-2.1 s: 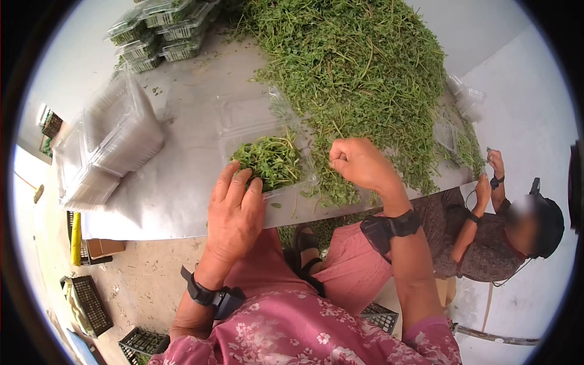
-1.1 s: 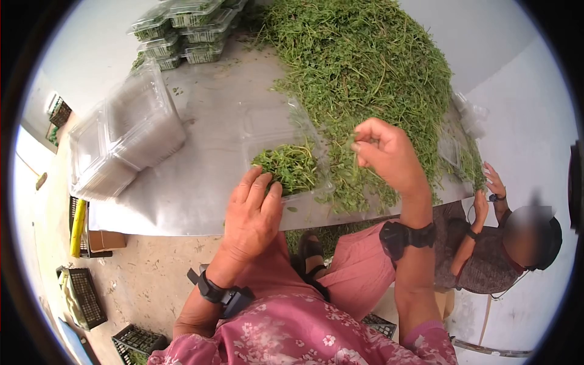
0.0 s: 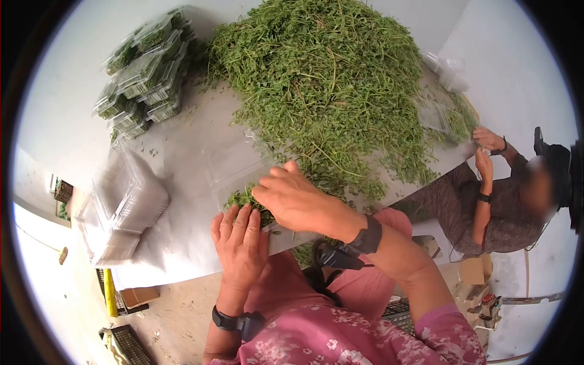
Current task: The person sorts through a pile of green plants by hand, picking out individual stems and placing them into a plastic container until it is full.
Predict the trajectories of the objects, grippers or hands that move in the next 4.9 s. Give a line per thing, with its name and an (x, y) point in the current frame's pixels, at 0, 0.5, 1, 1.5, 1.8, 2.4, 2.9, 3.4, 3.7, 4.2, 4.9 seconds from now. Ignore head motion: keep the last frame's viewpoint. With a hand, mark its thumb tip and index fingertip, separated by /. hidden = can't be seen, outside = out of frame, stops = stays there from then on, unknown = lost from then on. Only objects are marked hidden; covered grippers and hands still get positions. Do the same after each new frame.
long pale green stem: hidden (323, 151) (329, 164) (309, 174) (306, 173) hidden hidden hidden hidden hidden hidden
reddish leafy stem: hidden hidden hidden hidden hidden (310, 159) (305, 155) (291, 170) hidden hidden hidden
right hand: (268, 198)/(267, 198) (332, 164)/(341, 161) (348, 168)/(350, 169) (321, 177)/(320, 175) (320, 172)/(317, 170) (319, 166)/(317, 163) (318, 156)/(311, 153) (299, 171)/(300, 168) (321, 190)/(328, 187) (328, 178)/(325, 176) (346, 180)/(345, 174)

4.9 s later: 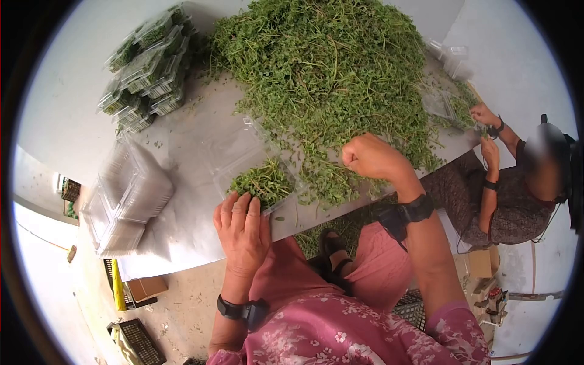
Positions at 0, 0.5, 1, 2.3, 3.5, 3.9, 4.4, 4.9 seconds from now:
clump of loose leaf scraps: (330, 185) (343, 183) (351, 183) stops
small leafy sprig: hidden hidden hidden hidden hidden (347, 146) (282, 156) hidden
right hand: (350, 166)/(349, 159) (321, 190)/(311, 177) (367, 165)/(365, 159) (362, 141)/(365, 139) (348, 147)/(345, 138) (354, 145)/(356, 144) (305, 137)/(304, 133) (334, 142)/(330, 139)

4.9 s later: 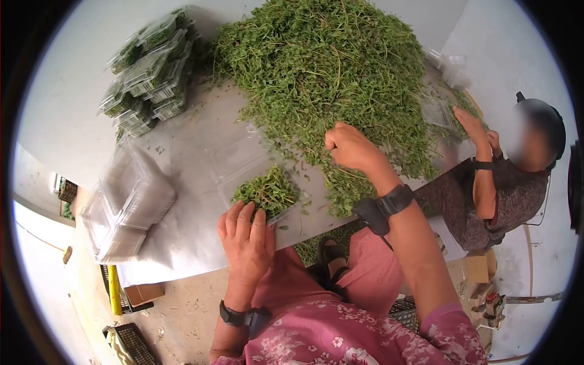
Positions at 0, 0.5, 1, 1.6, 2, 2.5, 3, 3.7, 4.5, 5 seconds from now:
short pale green stem: hidden hidden hidden (351, 161) (347, 166) (343, 152) (325, 164) hidden hidden hidden
short green sprig: hidden hidden hidden hidden hidden hidden hidden (324, 133) (326, 172) (295, 161)
right hand: (337, 152)/(333, 149) (356, 139)/(353, 139) (352, 143)/(350, 136) (356, 163)/(362, 159) (352, 167)/(350, 162) (354, 154)/(348, 151) (334, 162)/(332, 160) (327, 149)/(328, 143) (330, 172)/(333, 172) (307, 163)/(304, 158)

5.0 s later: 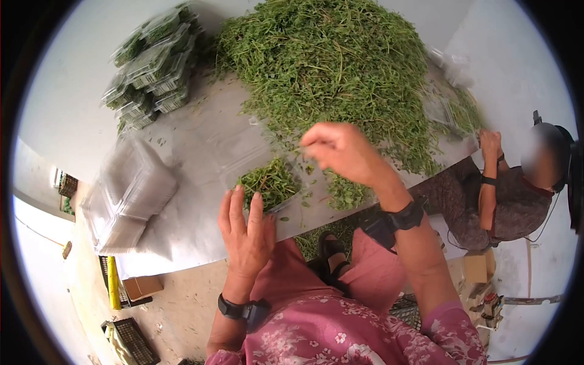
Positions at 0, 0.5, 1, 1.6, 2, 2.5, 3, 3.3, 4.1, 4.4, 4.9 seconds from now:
clump of loose leaf scraps: (348, 193) (378, 178) (388, 217) hidden hidden hidden hidden hidden hidden hidden hidden
tuft of tangled greens: hidden hidden hidden (374, 148) (356, 157) (354, 169) (354, 169) (354, 169) hidden hidden hidden
reddish branching sprig: hidden hidden hidden hidden hidden (345, 151) (337, 134) (324, 130) (264, 175) (255, 179) hidden
left hand: (265, 218)/(258, 195) (268, 217)/(262, 198) (266, 216)/(262, 199) (266, 217)/(261, 199) (266, 217)/(261, 199) (266, 216)/(263, 198) (266, 216)/(262, 199) (267, 217)/(262, 199) (264, 224)/(250, 208) (249, 215)/(239, 195) (226, 204)/(223, 185)
right hand: (308, 154)/(305, 149) (310, 179)/(311, 156) (405, 192)/(408, 184) (381, 146)/(379, 133) (362, 133)/(363, 133) (348, 146)/(356, 143) (347, 136)/(352, 136) (335, 133)/(339, 134) (277, 171)/(274, 164) (268, 176)/(264, 168) (275, 159)/(271, 154)

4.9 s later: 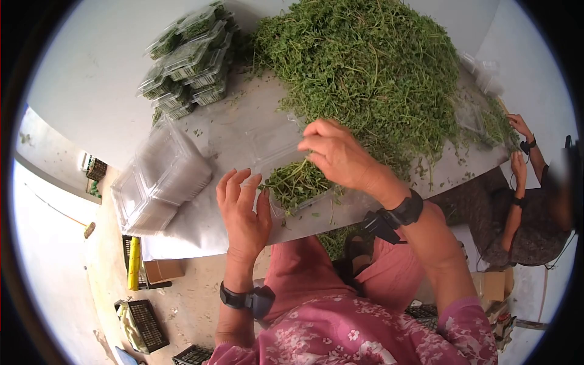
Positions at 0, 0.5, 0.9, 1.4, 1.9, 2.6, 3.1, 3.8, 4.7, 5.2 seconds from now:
thin leafy stem: (300, 158) (288, 160) (299, 157) (306, 133) hidden hidden hidden hidden hidden hidden
long leafy stem: hidden hidden hidden hidden (320, 170) (320, 161) (319, 160) (330, 132) hidden hidden
left hand: (260, 195)/(259, 177) (267, 182)/(269, 166) (282, 173)/(286, 165) (229, 143)/(236, 137) (268, 163)/(271, 158) (281, 180)/(283, 175) (304, 174)/(306, 169) (277, 159)/(274, 151) (302, 195)/(303, 183) (301, 193)/(303, 183)
right hand: (311, 155)/(307, 150) (314, 156)/(309, 155) (316, 154)/(311, 152) (320, 140)/(319, 135) (336, 161)/(338, 155) (345, 148)/(340, 145) (339, 152)/(334, 147) (340, 133)/(339, 130) (398, 154)/(396, 152) (384, 172)/(385, 162)

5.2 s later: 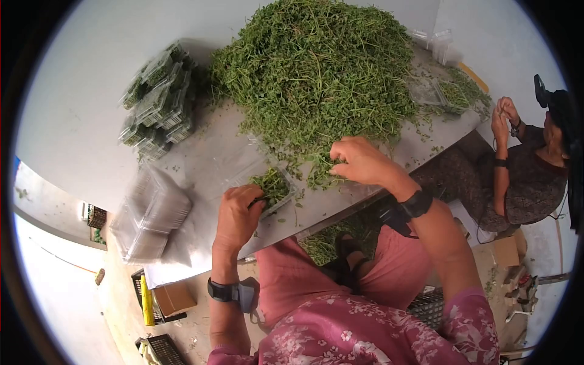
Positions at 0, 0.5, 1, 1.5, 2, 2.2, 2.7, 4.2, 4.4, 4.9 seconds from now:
small bunch of leafy stems: (329, 164) (332, 150) (321, 132) (255, 150) (246, 169) (246, 167) (244, 172) (263, 177) (257, 187) hidden
left hand: (261, 203)/(261, 194) (255, 196)/(251, 191) (253, 197)/(251, 192) (237, 200)/(231, 191) (250, 193)/(239, 177) (240, 191)/(236, 181) (252, 194)/(236, 175) (242, 223)/(234, 211) (238, 221)/(233, 211) (237, 220)/(236, 209)
right hand: (336, 168)/(336, 158) (335, 153)/(341, 148) (317, 129)/(318, 131) (253, 147)/(252, 149) (247, 163)/(243, 163) (248, 164)/(245, 164) (241, 176)/(234, 167) (270, 166)/(270, 166) (272, 179)/(273, 179) (265, 190)/(265, 191)

